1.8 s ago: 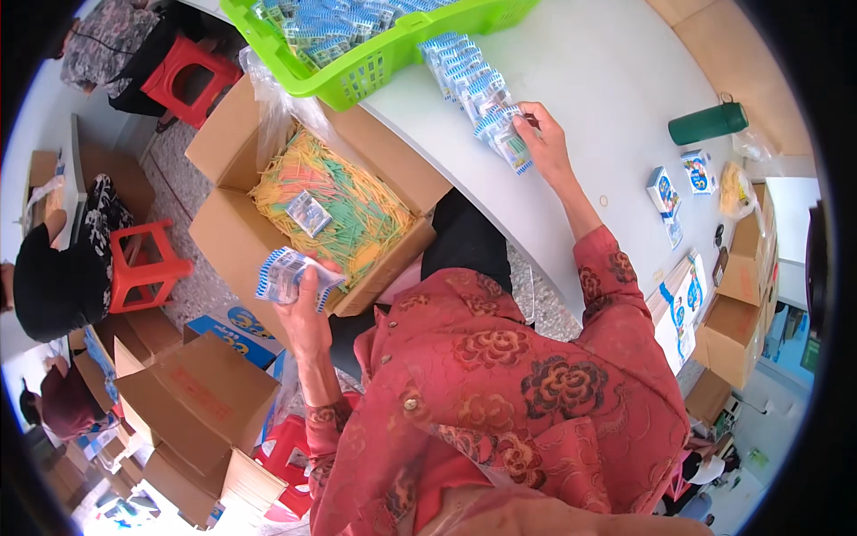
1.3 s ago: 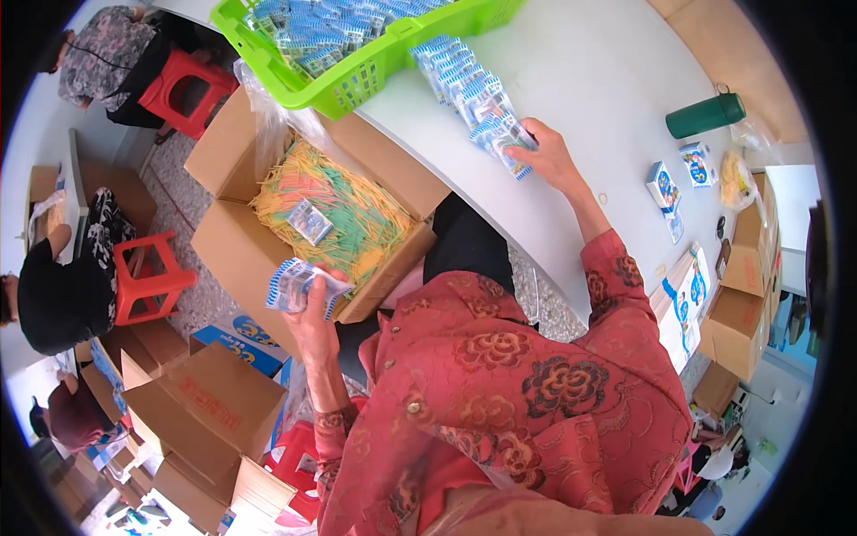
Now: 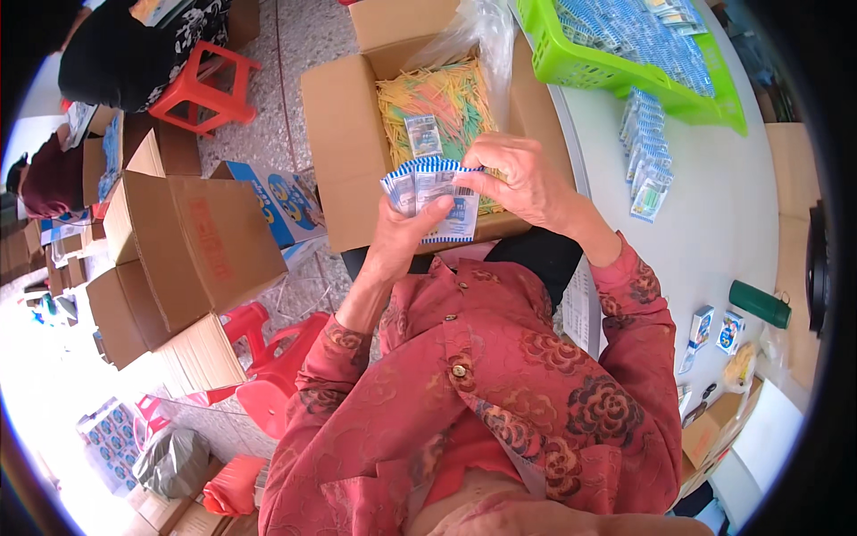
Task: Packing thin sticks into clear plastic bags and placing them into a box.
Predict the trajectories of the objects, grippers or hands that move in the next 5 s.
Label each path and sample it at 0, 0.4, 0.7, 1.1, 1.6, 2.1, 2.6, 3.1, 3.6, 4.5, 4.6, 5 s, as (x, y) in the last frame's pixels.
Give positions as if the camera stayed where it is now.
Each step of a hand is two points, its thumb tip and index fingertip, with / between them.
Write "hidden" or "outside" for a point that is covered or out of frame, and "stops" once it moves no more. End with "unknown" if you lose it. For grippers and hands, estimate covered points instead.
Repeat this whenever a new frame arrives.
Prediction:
stack of blue-edged plastic bags: (415, 188) (402, 192) (396, 194) (403, 204) (387, 202) (351, 175) (303, 190) (321, 197) (319, 198) (344, 211) (356, 213) (385, 202)
blue-edged plastic bag: (453, 208) (442, 199) (441, 200) (444, 210) (423, 213) (389, 185) (344, 180) (361, 188) (360, 189) (388, 206) (399, 210) (420, 204)
bunch of green sticks: hidden hidden hidden hidden hidden hidden hidden hidden hidden (472, 198) (469, 190) (456, 150)
left hand: (450, 202)/(446, 180) (444, 208)/(437, 181) (445, 209)/(438, 181) (441, 218)/(434, 196) (425, 205)/(414, 193) (392, 180)/(374, 159) (352, 184)/(329, 168) (366, 194)/(344, 177) (365, 196)/(342, 179) (391, 213)/(370, 192) (399, 216)/(382, 198) (416, 208)/(406, 194)
right hand: (461, 184)/(476, 171) (455, 181)/(458, 170) (455, 189)/(465, 172) (454, 201)/(449, 175) (439, 214)/(432, 201) (393, 181)/(402, 169) (450, 126)/(452, 128) (452, 158)/(457, 154) (449, 155)/(456, 149) (470, 213)/(475, 211) (465, 194)/(469, 193) (439, 172)/(439, 161)

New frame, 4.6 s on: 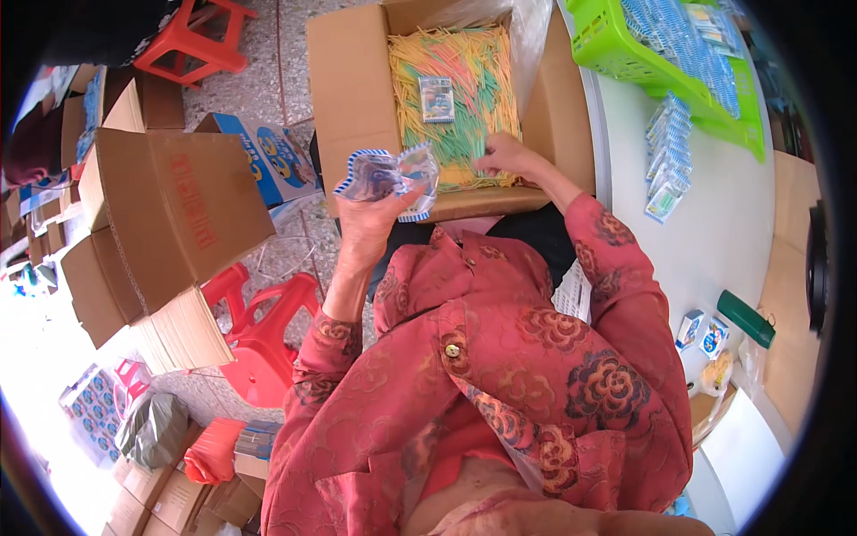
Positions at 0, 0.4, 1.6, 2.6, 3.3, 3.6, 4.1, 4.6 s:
stack of blue-edged plastic bags: (368, 178) (401, 168) (361, 178) (366, 177) (410, 167) (427, 168) stops
blue-edged plastic bag: (418, 180) (440, 174) (411, 181) (417, 181) (439, 179) (451, 179) (455, 179) (458, 185)
bunch of green sticks: (479, 161) (507, 126) (412, 154) (416, 156) (458, 149) (473, 153) (478, 151) (479, 161)
few green sticks: hidden hidden hidden hidden (539, 144) (502, 155) (533, 145) (488, 131)
left hand: (417, 186)/(400, 164) (436, 179)/(426, 162) (410, 189)/(396, 164) (413, 183)/(402, 167) (440, 181)/(432, 162) (445, 180)/(445, 163) (454, 176)/(454, 158) (458, 181)/(456, 163)
right hand: (475, 165)/(478, 164) (484, 147)/(485, 135) (463, 109)/(460, 108) (469, 149)/(477, 147) (567, 142)/(569, 134) (524, 158)/(532, 149) (545, 129)/(542, 127) (497, 144)/(501, 139)

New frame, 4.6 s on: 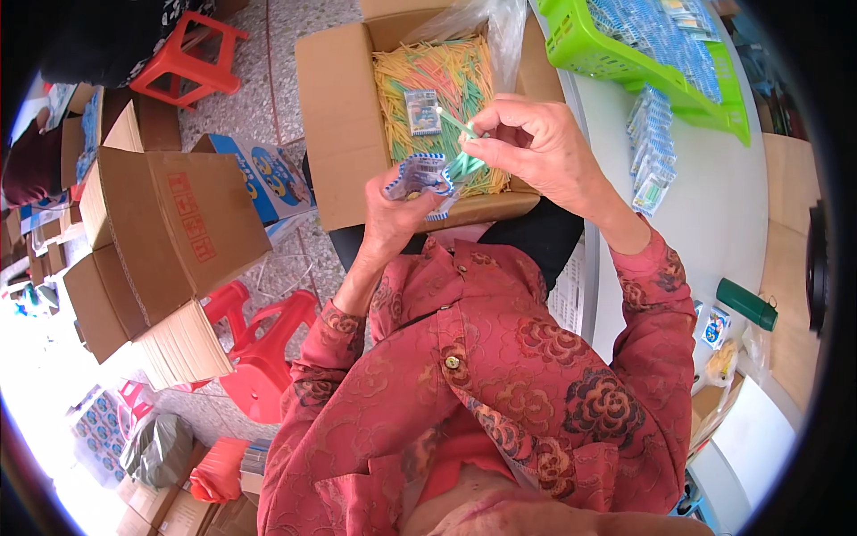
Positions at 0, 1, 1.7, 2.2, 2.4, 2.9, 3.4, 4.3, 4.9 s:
stack of blue-edged plastic bags: (415, 178) (399, 179) (412, 170) (451, 175) (463, 172) (437, 174) (409, 182) (348, 172) (380, 179)
blue-edged plastic bag: (443, 192) (442, 189) (557, 162) (638, 187) (647, 195) stops
blue-edged plastic bag: hidden hidden hidden hidden hidden (460, 180) (447, 188) (391, 171) (425, 178)
bunch of green sticks: (462, 167) (445, 162) (554, 173) (636, 195) (646, 199) stops
left hand: (442, 187)/(440, 171) (445, 193)/(433, 171) (440, 176)/(439, 165) (476, 189)/(478, 175) (488, 191)/(484, 173) (465, 188)/(458, 164) (446, 195)/(441, 168) (392, 178)/(374, 155) (420, 188)/(408, 166)
right hand: (473, 147)/(478, 142) (475, 158)/(468, 148) (596, 145)/(584, 139) (665, 189)/(661, 183) (673, 185)/(673, 174) (497, 161)/(489, 146) (463, 154)/(463, 148) (464, 154)/(457, 144) (431, 163)/(432, 159)

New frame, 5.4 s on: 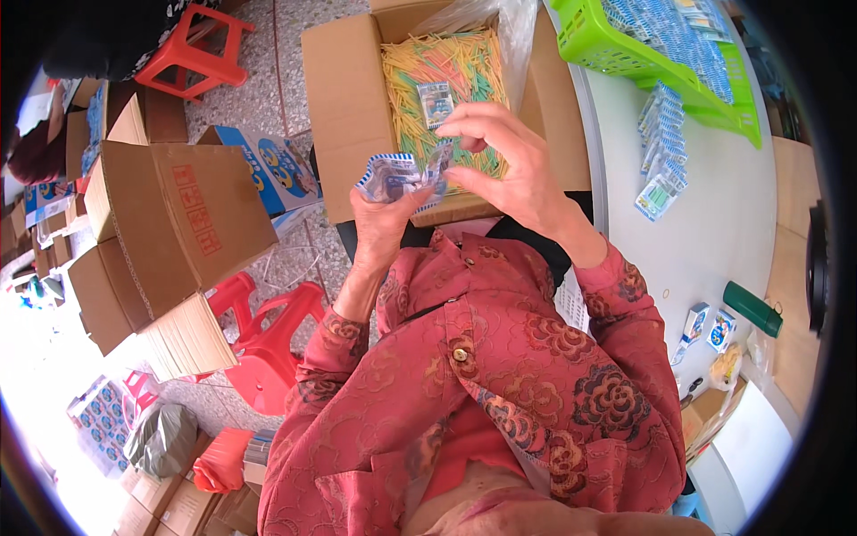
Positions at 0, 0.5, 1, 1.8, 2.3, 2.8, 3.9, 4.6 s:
stack of blue-edged plastic bags: (391, 180) (374, 163) (373, 161) (380, 160) (375, 162) (391, 168) (383, 166) (352, 150)
blue-edged plastic bag: (437, 172) (419, 171) (423, 166) (425, 167) (426, 168) (436, 177) (427, 171) (391, 152)
left hand: (428, 185)/(417, 168) (416, 168)/(399, 150) (418, 168)/(400, 151) (423, 176)/(405, 148) (427, 175)/(403, 152) (434, 185)/(416, 162) (425, 176)/(411, 160) (398, 152)/(383, 133)
right hand: (454, 171)/(450, 140) (438, 168)/(432, 152) (441, 152)/(432, 136) (446, 163)/(440, 149) (452, 148)/(441, 124) (447, 153)/(450, 139) (441, 185)/(437, 171) (395, 155)/(389, 140)

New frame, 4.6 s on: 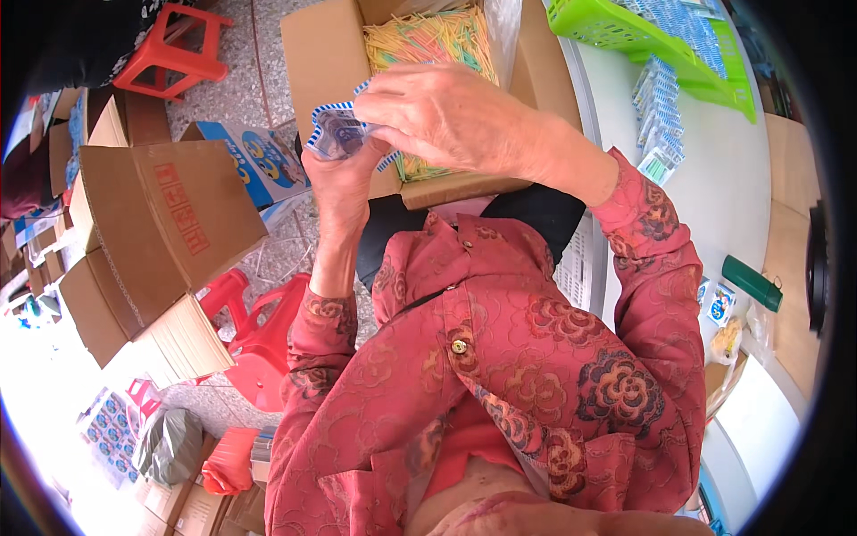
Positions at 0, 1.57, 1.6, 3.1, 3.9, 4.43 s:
stack of blue-edged plastic bags: (337, 133) (285, 197) (285, 196) hidden (316, 188) (357, 183)
blue-edged plastic bag: (379, 131) (325, 178) (325, 178) hidden (362, 174) (404, 172)
left hand: (387, 132)/(370, 113) (333, 183)/(301, 162) (333, 184)/(301, 163) unknown
right hand: (384, 134)/(377, 118) (396, 115)/(402, 110) (396, 113)/(402, 109) (386, 132)/(394, 128) (438, 161)/(439, 155) (441, 144)/(440, 140)

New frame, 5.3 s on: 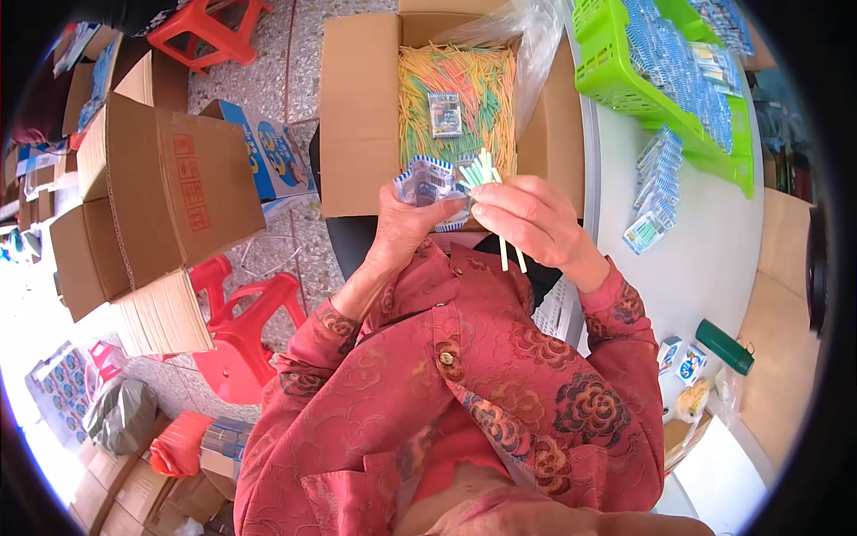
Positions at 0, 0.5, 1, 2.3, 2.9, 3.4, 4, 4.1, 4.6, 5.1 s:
stack of blue-edged plastic bags: (422, 182) (426, 182) (433, 189) (432, 196) (428, 148) (425, 152) (407, 146) (406, 147) (418, 158) (463, 177)
blue-edged plastic bag: (455, 198) (464, 193) (466, 198) (468, 201) (466, 154) (472, 158) (464, 151) (472, 150) (540, 165) (633, 226)
bunch of green and yellow sticks: (490, 198) (496, 214) (512, 201) (519, 149) (489, 127) (483, 122) (466, 130) (470, 137) (540, 175) (627, 231)
left hand: (456, 199)/(451, 182) (457, 198)/(453, 184) (454, 203)/(450, 193) (459, 212)/(459, 200) (462, 164)/(459, 143) (458, 167)/(454, 146) (443, 161)/(441, 140) (437, 157)/(438, 140) (435, 155)/(447, 150) (483, 194)/(483, 175)
right hand: (490, 217)/(484, 206) (496, 232)/(489, 224) (496, 207)/(494, 192) (501, 160)/(501, 155) (479, 117)/(476, 119) (498, 104)/(464, 109) (498, 142)/(485, 126) (512, 138)/(498, 122) (574, 146)/(561, 141) (655, 228)/(653, 221)

